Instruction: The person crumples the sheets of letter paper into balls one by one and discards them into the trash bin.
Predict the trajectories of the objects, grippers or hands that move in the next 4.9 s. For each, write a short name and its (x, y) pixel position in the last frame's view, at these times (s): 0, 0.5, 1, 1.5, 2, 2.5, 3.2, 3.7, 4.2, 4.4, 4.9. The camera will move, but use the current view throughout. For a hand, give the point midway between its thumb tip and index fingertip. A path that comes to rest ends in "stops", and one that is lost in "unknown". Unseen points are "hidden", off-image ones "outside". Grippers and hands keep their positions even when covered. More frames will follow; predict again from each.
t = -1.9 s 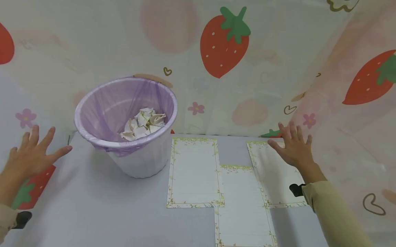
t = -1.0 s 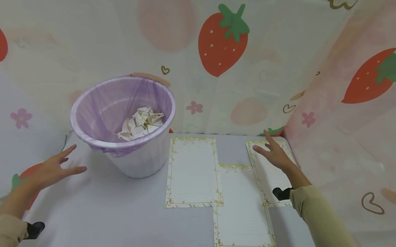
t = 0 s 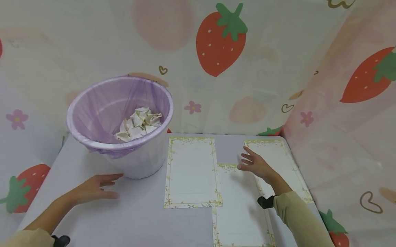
floral-bordered letter paper sheet: (192, 172) (192, 172) (192, 172) (192, 172) (192, 172) (192, 172) (197, 176) (198, 176) (200, 174) (201, 171) (206, 168)
left hand: (124, 180) (150, 180) (164, 174) (172, 169) (175, 167) (175, 167) (170, 166) (173, 170) (174, 167) (174, 165) (179, 162)
right hand: (235, 154) (229, 157) (223, 158) (217, 159) (214, 159) (214, 159) (217, 163) (219, 162) (219, 160) (221, 158) (227, 154)

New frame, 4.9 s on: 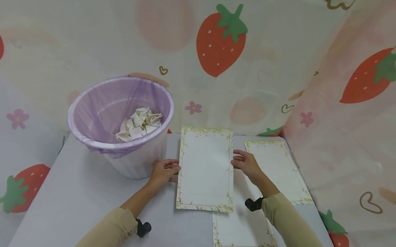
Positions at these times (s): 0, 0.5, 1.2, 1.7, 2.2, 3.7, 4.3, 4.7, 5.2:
floral-bordered letter paper sheet: (206, 168) (208, 166) (210, 162) (210, 167) (208, 168) (208, 176) (206, 178) (207, 178) (209, 181)
right hand: (227, 154) (231, 154) (231, 155) (232, 147) (228, 155) (226, 159) (220, 163) (221, 163) (214, 161)

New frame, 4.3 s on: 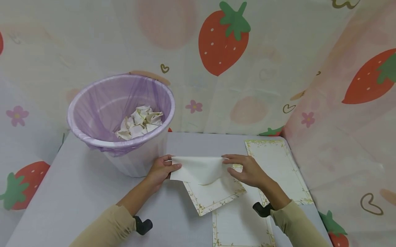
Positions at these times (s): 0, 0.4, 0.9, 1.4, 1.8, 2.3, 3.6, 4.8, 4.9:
floral-bordered letter paper sheet: (206, 178) (207, 178) (209, 180) (208, 181) (207, 180) (210, 176) (197, 170) stops
left hand: (180, 160) (180, 161) (185, 163) (188, 160) (187, 159) (189, 157) (190, 156) (188, 152) (187, 151)
right hand: (221, 162) (222, 163) (215, 161) (206, 160) (206, 159) (207, 158) (207, 151) (212, 143) (212, 145)

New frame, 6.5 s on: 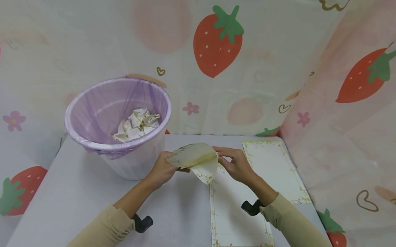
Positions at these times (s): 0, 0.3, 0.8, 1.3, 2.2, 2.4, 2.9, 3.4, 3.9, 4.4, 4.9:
floral-bordered letter paper sheet: (196, 158) (192, 146) (198, 137) (197, 136) (195, 134) (194, 135) (197, 137) (199, 143) (201, 140) (202, 141) (204, 142)
left hand: (189, 155) (191, 151) (192, 149) (197, 153) (195, 147) (195, 148) (196, 155) (200, 157) (197, 153) stops
right hand: (209, 155) (209, 154) (210, 152) (207, 153) (205, 152) (204, 154) (204, 153) (204, 153) (202, 152) (203, 141) (205, 143)

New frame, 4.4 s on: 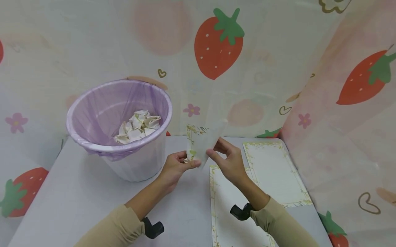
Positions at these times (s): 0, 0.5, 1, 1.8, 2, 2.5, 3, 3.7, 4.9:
floral-bordered letter paper sheet: (202, 143) (205, 144) (206, 145) (201, 156) (199, 156) (202, 157) (199, 158) (193, 163) (195, 164)
right hand: (204, 143) (206, 145) (206, 145) (206, 149) (206, 149) (208, 148) (204, 151) (196, 160) (197, 162)

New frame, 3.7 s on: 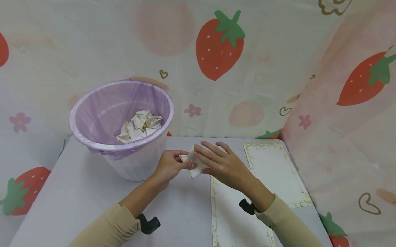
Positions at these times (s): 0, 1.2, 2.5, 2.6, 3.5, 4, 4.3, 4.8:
floral-bordered letter paper sheet: (194, 163) (196, 164) (200, 162) (200, 162) (200, 166) (199, 168) (200, 170) (200, 172)
left hand: (193, 157) (195, 158) (197, 161) (196, 161) (196, 163) (195, 164) (196, 167) (198, 173)
right hand: (197, 160) (198, 162) (200, 156) (200, 156) (200, 159) (202, 161) (202, 162) (203, 165)

